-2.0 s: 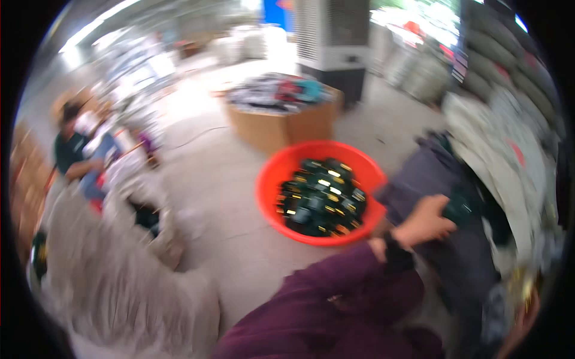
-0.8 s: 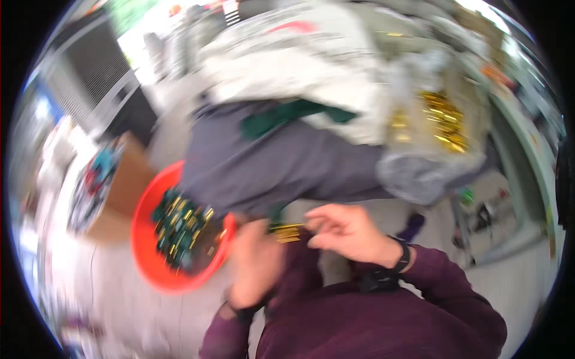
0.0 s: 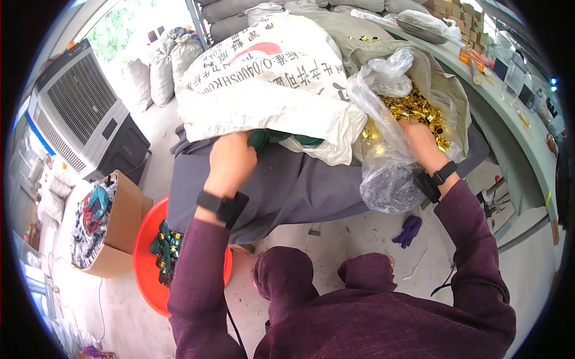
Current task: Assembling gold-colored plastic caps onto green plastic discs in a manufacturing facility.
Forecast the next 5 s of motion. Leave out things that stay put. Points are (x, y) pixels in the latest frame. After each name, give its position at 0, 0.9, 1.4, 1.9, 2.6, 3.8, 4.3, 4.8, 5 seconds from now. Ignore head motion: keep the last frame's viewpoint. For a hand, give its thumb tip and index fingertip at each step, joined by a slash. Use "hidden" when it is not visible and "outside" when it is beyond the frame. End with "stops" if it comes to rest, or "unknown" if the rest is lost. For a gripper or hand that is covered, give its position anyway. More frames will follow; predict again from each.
green plastic disc: (257, 139) (231, 173) (235, 176) (236, 190) (272, 222) (313, 243) (309, 246) (295, 248) (165, 235)
gold plastic cap: hidden hidden hidden hidden hidden (333, 247) (327, 250) (307, 256) (177, 238)
left hand: (247, 148)/(248, 141) (233, 174)/(223, 167) (243, 186)/(227, 182) (241, 193)/(237, 194) (268, 219)/(276, 221) (317, 253)/(320, 243) (311, 258)/(314, 248) (296, 266)/(296, 255) (174, 247)/(171, 234)
right hand: (406, 136)/(404, 127) (405, 148)/(400, 142) (398, 145)/(400, 140) (394, 147)/(398, 136) (407, 150)/(406, 144) (334, 253)/(328, 237) (328, 256)/(321, 241) (316, 256)/(313, 247) (418, 169)/(422, 163)

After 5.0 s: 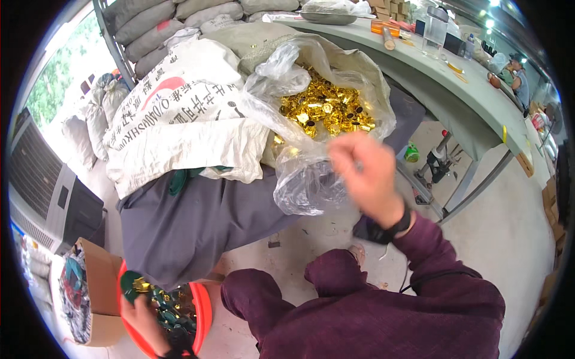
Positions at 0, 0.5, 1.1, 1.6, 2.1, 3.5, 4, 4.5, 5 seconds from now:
green plastic disc: hidden hidden hidden hidden (167, 196) (244, 260) (249, 250) hidden hidden
gold plastic cap: hidden hidden (347, 122) (348, 119) (326, 177) (265, 256) (263, 253) hidden hidden
left hand: (142, 294)/(136, 283) (203, 173)/(206, 158) (235, 137)/(233, 121) (191, 190)/(194, 174) (167, 195)/(160, 192) (253, 269)/(250, 257) (265, 271)/(257, 263) (113, 294)/(99, 287) (178, 196)/(167, 178)
right hand: (332, 157)/(336, 149) (355, 121)/(353, 112) (345, 131)/(349, 122) (346, 126)/(347, 114) (328, 188)/(322, 167) (268, 265)/(261, 252) (261, 261)/(257, 254) (356, 122)/(359, 117) (338, 124)/(337, 119)

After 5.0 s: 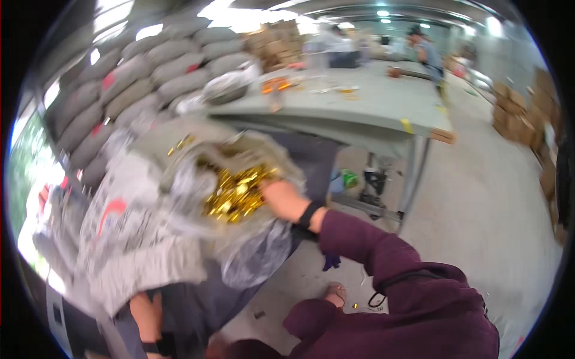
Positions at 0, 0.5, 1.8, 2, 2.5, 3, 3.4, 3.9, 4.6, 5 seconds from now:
green plastic disc: hidden hidden (232, 336) (228, 335) outside hidden hidden hidden hidden hidden
gold plastic cap: hidden (268, 194) (243, 331) (239, 329) outside hidden hidden hidden hidden hidden
green plastic disc: hidden hidden hidden hidden hidden hidden hidden (213, 327) (230, 336) (228, 336)
gold plastic cap: hidden hidden hidden hidden hidden hidden hidden (238, 313) (243, 334) (243, 336)
left hand: (159, 296)/(145, 283) (165, 274)/(153, 258) (246, 342)/(241, 336) (249, 345)/(239, 342) outside (151, 302)/(143, 304) (168, 303)/(158, 306) (216, 328)/(219, 322) (244, 343)/(235, 332) (252, 347)/(229, 335)
right hand: (270, 194)/(268, 190) (275, 188)/(274, 185) (248, 334)/(234, 326) (239, 335)/(237, 335) (274, 193)/(274, 182) (283, 193)/(283, 186) (282, 190)/(279, 182) (245, 315)/(230, 310) (248, 337)/(236, 329) (242, 340)/(238, 340)

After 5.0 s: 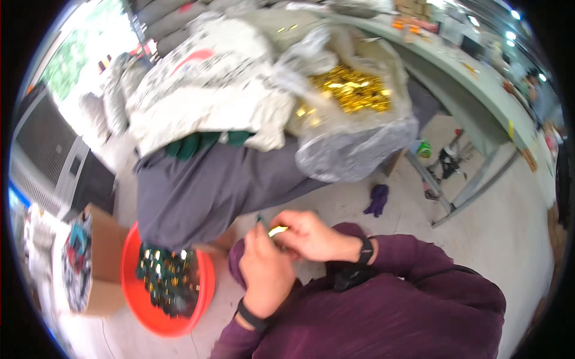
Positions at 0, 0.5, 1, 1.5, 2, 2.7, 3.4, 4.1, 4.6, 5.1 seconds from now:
green plastic disc: hidden hidden hidden (237, 149) (260, 204) (275, 212) hidden hidden hidden hidden
gold plastic cap: hidden hidden hidden hidden (328, 168) (291, 216) hidden hidden hidden hidden
green plastic disc: hidden hidden hidden hidden hidden hidden hidden hidden (231, 188) (276, 216)
gold plastic cap: hidden hidden hidden hidden hidden hidden hidden hidden (323, 158) (296, 215)
left hand: (280, 247)/(265, 223) (120, 259)/(111, 253) (236, 140)/(234, 127) (240, 148)/(231, 137) (262, 212)/(255, 200) (290, 239)/(285, 222) (130, 243)/(119, 232) (187, 135)/(178, 119) (233, 191)/(236, 193) (284, 228)/(283, 219)
right hand: (275, 234)/(270, 233) (360, 114)/(359, 107) (354, 118)/(358, 109) (361, 122)/(360, 119) (332, 180)/(320, 152) (289, 223)/(284, 215) (359, 113)/(360, 103) (360, 115)/(361, 105) (325, 166)/(320, 148) (296, 224)/(290, 209)

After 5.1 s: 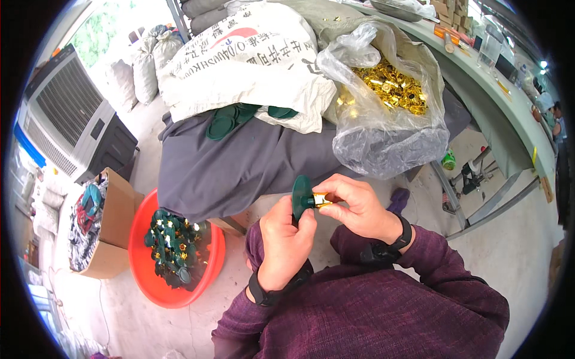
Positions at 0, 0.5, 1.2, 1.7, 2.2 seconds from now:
green plastic disc: (301, 197) (284, 208) hidden hidden hidden
gold plastic cap: (322, 199) (296, 218) hidden hidden hidden
left hand: (308, 210)/(308, 201) (277, 225)/(277, 218) (222, 146)/(218, 134) (226, 133)/(219, 132) (249, 165)/(254, 164)
right hand: (321, 208)/(317, 192) (304, 217)/(299, 214) (409, 112)/(411, 110) (419, 120)/(421, 112) (378, 139)/(375, 123)

